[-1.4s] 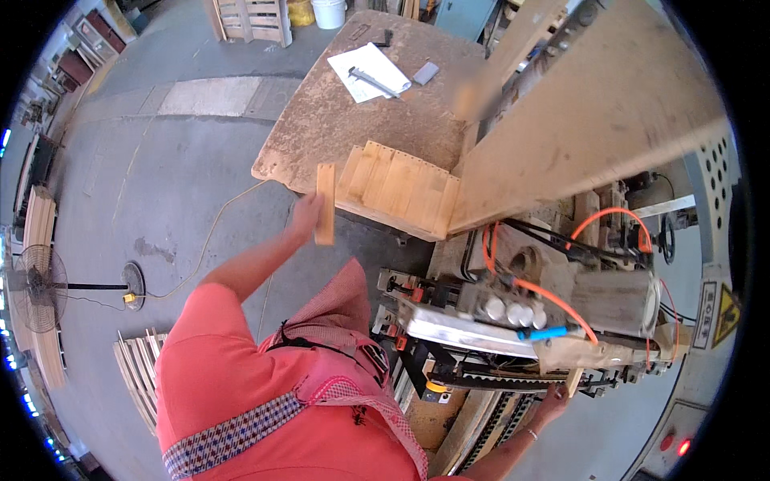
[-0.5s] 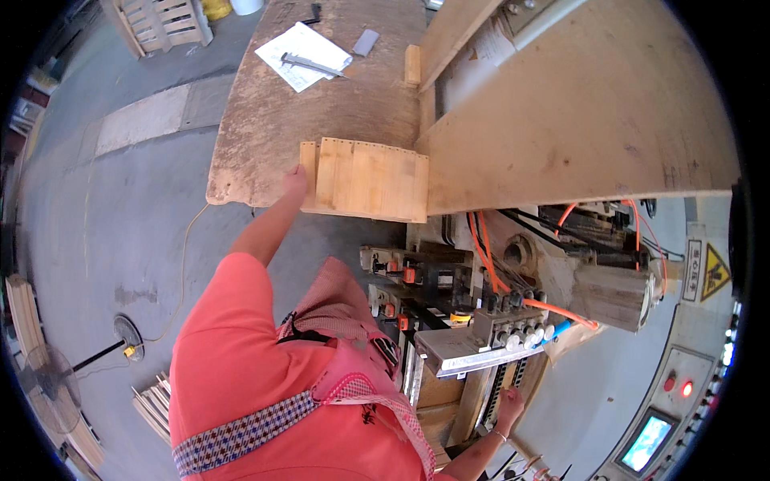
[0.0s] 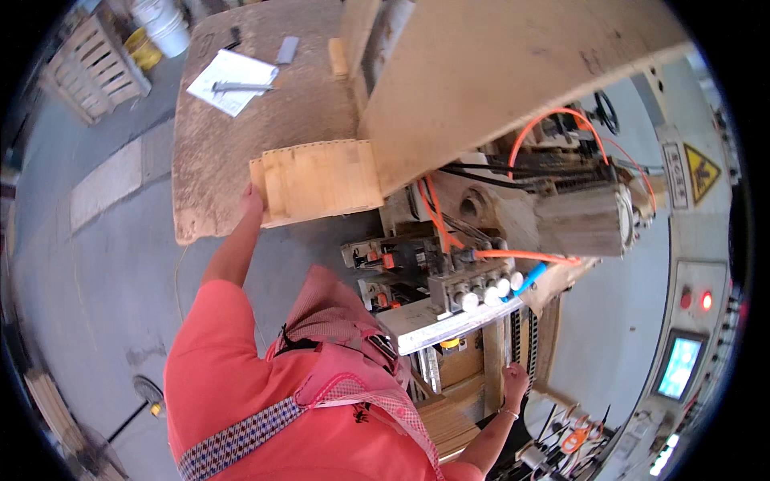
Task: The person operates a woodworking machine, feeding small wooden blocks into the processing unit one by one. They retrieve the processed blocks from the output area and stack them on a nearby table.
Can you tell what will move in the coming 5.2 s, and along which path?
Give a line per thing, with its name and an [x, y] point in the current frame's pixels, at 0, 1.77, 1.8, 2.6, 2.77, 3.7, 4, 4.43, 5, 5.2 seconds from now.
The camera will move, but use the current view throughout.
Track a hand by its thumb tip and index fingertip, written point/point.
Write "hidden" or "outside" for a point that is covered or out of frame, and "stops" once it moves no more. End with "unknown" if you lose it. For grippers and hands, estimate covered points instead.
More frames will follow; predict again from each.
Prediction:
small drilled wooden block: [257, 186] hidden hidden hidden hidden hidden hidden [272, 202] hidden hidden
left hand: [258, 182]/[256, 181] [461, 326]/[470, 309] [461, 326]/[470, 310] [461, 326]/[471, 308] [461, 326]/[470, 309] [461, 325]/[468, 308] [463, 326]/[472, 310] [461, 327]/[483, 310] [465, 315]/[488, 304] [463, 315]/[489, 304]
right hand: [505, 372]/[510, 369] [557, 258]/[565, 259] [557, 257]/[565, 258] [556, 252]/[564, 253] [556, 251]/[564, 252] [557, 249]/[565, 253] [558, 248]/[566, 253] [570, 261]/[581, 259] [456, 411]/[461, 413] [413, 428]/[417, 431]

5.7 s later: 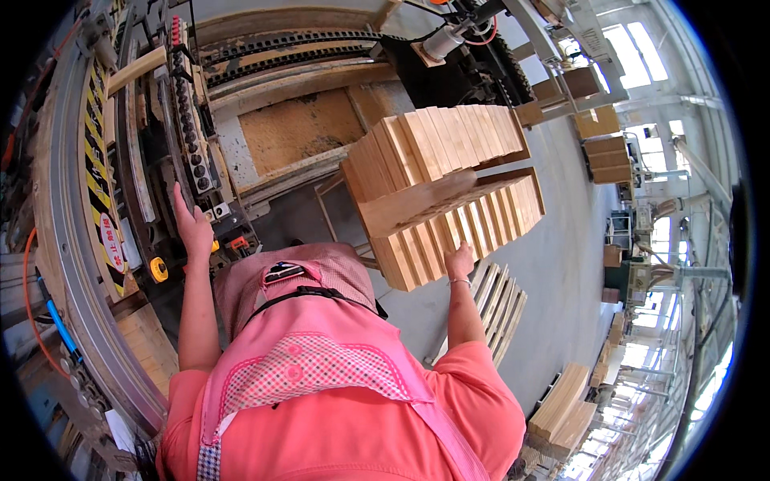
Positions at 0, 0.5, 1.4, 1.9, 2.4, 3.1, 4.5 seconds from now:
small drilled wooden block: [136, 70] [136, 70] [136, 70] [136, 70] [136, 70] [170, 152] [171, 195]
small drilled wooden block: [454, 236] [453, 233] [231, 84] [126, 73] [136, 60] [179, 105] [127, 74]
left hand: [194, 208]/[177, 183] [194, 208]/[176, 184] [203, 209]/[183, 187] [207, 219]/[187, 198] [198, 208]/[175, 199] [186, 155]/[176, 149] [189, 195]/[183, 188]
right hand: [449, 251]/[459, 246] [453, 250]/[460, 245] [266, 99]/[263, 77] [151, 77]/[154, 64] [167, 66]/[166, 55] [214, 147]/[207, 129] [152, 82]/[155, 65]

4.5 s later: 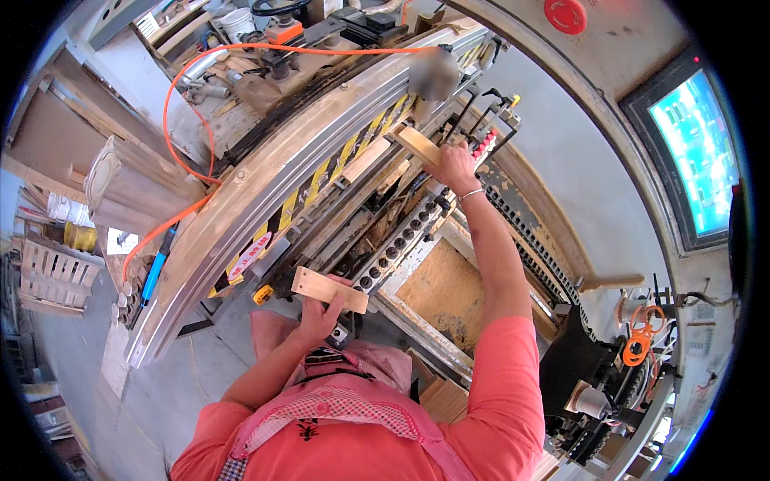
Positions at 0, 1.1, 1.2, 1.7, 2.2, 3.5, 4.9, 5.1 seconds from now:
small drilled wooden block: [330, 290] [333, 289] [333, 290] [332, 289] [333, 289] [223, 341] [178, 286] [175, 289]
left hand: [340, 296]/[344, 285] [347, 295]/[350, 287] [345, 296]/[349, 288] [342, 297]/[346, 288] [343, 297]/[348, 287] [227, 341]/[222, 332] [179, 287]/[181, 285] [177, 289]/[179, 287]
right hand: [428, 169]/[445, 159] [428, 166]/[448, 160] [427, 165]/[446, 160] [417, 159]/[438, 152] [416, 159]/[438, 153] [424, 151]/[446, 142] [452, 315]/[462, 307] [454, 320]/[463, 314]

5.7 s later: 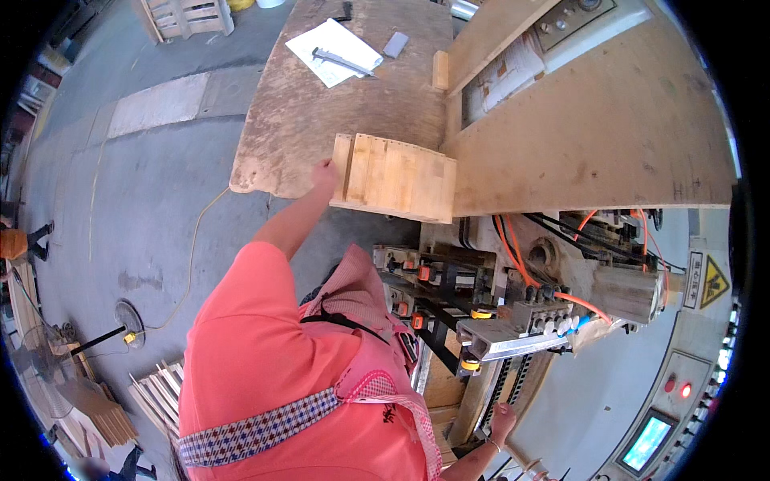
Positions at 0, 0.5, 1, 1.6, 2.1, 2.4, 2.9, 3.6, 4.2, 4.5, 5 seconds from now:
small drilled wooden block: [340, 167] [331, 158] hidden hidden hidden hidden hidden hidden hidden hidden [389, 186]
left hand: [333, 162]/[333, 160] [325, 165]/[323, 163] [422, 319]/[425, 311] [474, 358]/[487, 342] [473, 357]/[485, 343] stops
right hand: [496, 405]/[498, 407] [512, 402]/[513, 406] [579, 331]/[587, 329] [568, 321]/[573, 321] stops

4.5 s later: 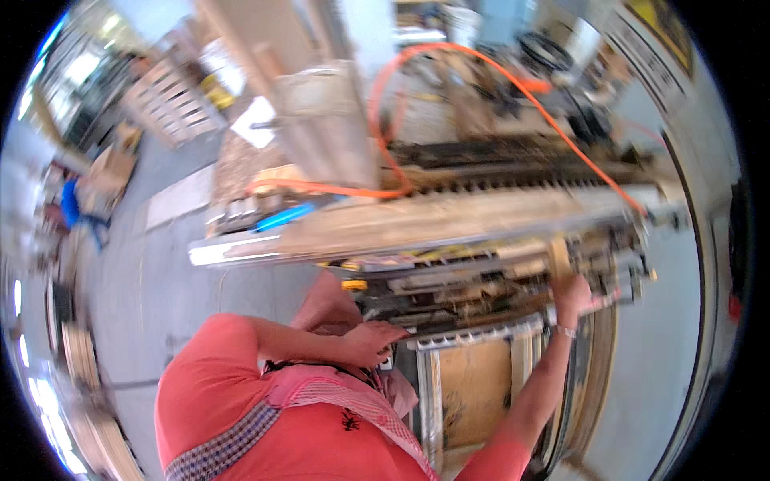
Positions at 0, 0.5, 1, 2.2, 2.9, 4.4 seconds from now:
small drilled wooden block: [561, 263] [561, 264] [560, 289] [560, 289] [560, 289] [559, 271]
small wooden block: hidden hidden hidden outside outside [567, 268]
left hand: [389, 352]/[406, 331] [395, 351]/[414, 331] [396, 353]/[420, 337] [401, 314]/[425, 302] [401, 316]/[425, 304] [411, 343]/[431, 316]
right hand: [551, 277]/[564, 284] [556, 279]/[572, 279] [532, 337]/[546, 334] outside outside [557, 301]/[573, 297]

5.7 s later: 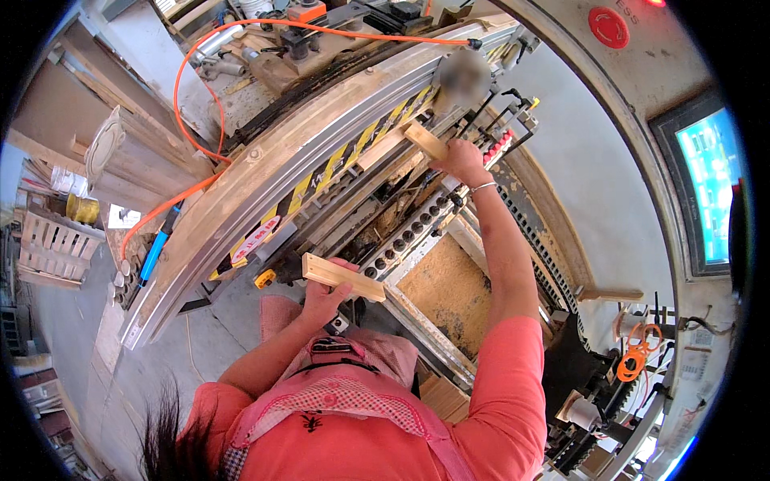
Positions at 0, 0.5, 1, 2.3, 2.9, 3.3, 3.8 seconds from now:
small drilled wooden block: [343, 278] [343, 278] [343, 277] [345, 278] [343, 280] [288, 323] [163, 305]
small wooden block: [430, 143] [426, 140] [427, 142] [427, 139] [431, 140] [435, 139] [456, 157]
left hand: [350, 285]/[346, 264] [349, 285]/[343, 263] [348, 284]/[343, 261] [352, 288]/[347, 265] [363, 286]/[357, 265] [292, 318]/[295, 297] [155, 297]/[160, 296]
right hand: [435, 166]/[450, 157] [433, 159]/[447, 154] [435, 162]/[448, 153] [431, 161]/[446, 153] [436, 158]/[449, 149] [440, 153]/[453, 144] [444, 206]/[455, 198]

